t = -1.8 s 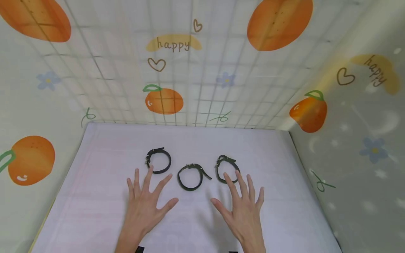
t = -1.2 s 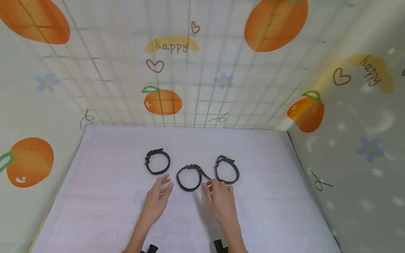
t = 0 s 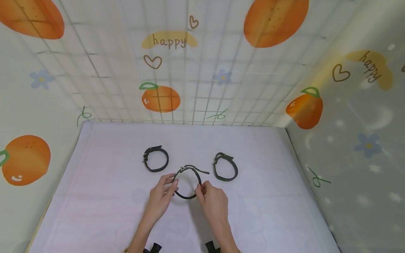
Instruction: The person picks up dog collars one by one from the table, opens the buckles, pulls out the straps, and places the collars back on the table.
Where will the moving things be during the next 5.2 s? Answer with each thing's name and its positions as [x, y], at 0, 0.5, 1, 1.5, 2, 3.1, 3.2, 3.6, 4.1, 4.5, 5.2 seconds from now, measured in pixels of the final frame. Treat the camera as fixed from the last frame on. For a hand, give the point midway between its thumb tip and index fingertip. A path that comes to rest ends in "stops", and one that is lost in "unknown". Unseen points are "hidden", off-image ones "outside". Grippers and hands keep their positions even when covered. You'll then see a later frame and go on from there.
green dog collar: [187, 182] [188, 187] [189, 190] [197, 196] [199, 199] [200, 200] [200, 200] [200, 200] [198, 201] [201, 201] [198, 201]
left hand: [191, 175] [191, 176] [194, 180] [199, 186] [206, 191] [206, 194] [206, 194] [202, 191] [196, 185] [206, 190] [210, 198]
right hand: [213, 186] [214, 188] [211, 181] [209, 186] [208, 193] [208, 195] [208, 195] [211, 196] [212, 195] [212, 197] [215, 195]

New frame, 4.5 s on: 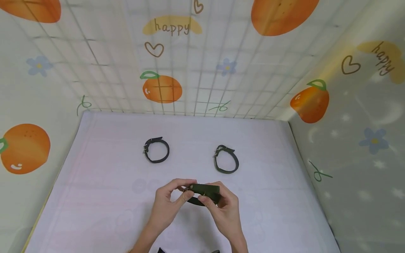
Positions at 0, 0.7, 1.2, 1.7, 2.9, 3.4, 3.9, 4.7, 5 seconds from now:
green dog collar: [202, 194] [199, 194] [199, 196] [194, 194] [195, 196] [195, 201] stops
left hand: [207, 183] [211, 191] [215, 195] [211, 190] [212, 192] [209, 189] [204, 192] [205, 196] [205, 196]
right hand: [214, 190] [217, 189] [216, 191] [213, 190] [213, 190] [213, 195] [219, 193] [222, 194] [222, 194]

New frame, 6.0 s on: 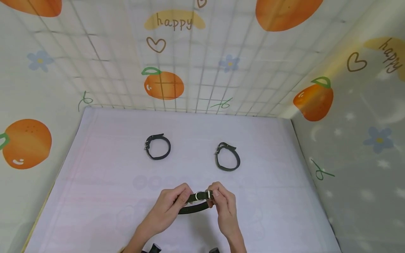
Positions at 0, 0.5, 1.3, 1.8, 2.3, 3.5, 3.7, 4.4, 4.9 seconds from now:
green dog collar: [196, 202] [195, 205] [190, 146] [193, 130] [195, 121] stops
left hand: [204, 193] [187, 175] [158, 137] [165, 123] [169, 118] [167, 113] [171, 112] [209, 133] [230, 149]
right hand: [223, 191] [240, 178] [255, 139] [249, 126] [247, 119] [248, 117] [247, 119] [236, 136] [236, 144]

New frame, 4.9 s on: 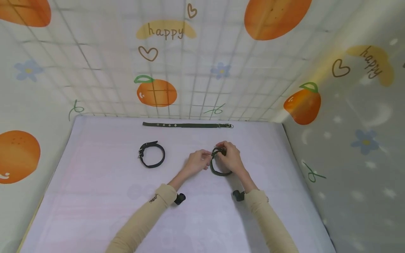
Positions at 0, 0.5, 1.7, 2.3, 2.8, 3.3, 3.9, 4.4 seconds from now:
green dog collar: [221, 162] [219, 162] [210, 192] [204, 201] [201, 202] stops
left hand: [224, 154] [221, 153] [212, 184] [207, 192] [206, 195] [203, 194] [209, 201] [206, 199]
right hand: [230, 148] [228, 148] [219, 187] [212, 196] [209, 197] [212, 198] stops

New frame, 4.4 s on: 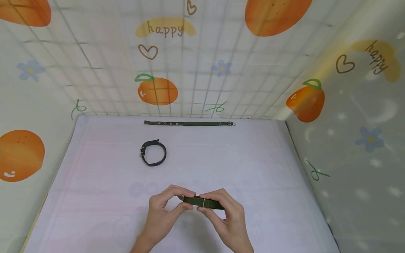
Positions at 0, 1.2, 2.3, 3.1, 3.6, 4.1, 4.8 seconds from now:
green dog collar: [203, 202] [203, 204] [204, 209] [200, 207] [195, 207] [195, 207] [198, 208]
left hand: [207, 198] [209, 198] [217, 206] [216, 204] [212, 202] [210, 200] [213, 202]

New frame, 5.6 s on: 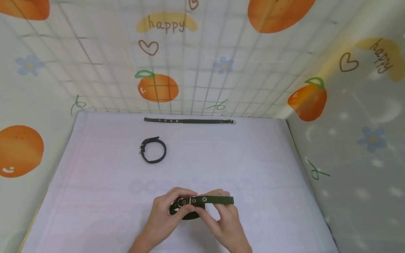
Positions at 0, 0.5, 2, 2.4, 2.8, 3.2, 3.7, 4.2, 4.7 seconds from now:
green dog collar: [192, 207] [195, 203] [189, 205] [190, 202] [193, 215] [192, 214] [185, 176] [185, 157] [188, 138]
left hand: [209, 197] [204, 194] [203, 198] [196, 194] [181, 184] [168, 170] [146, 158] [148, 149] [155, 134]
right hand: [209, 199] [213, 197] [212, 199] [217, 196] [232, 188] [240, 175] [255, 160] [250, 149] [247, 134]

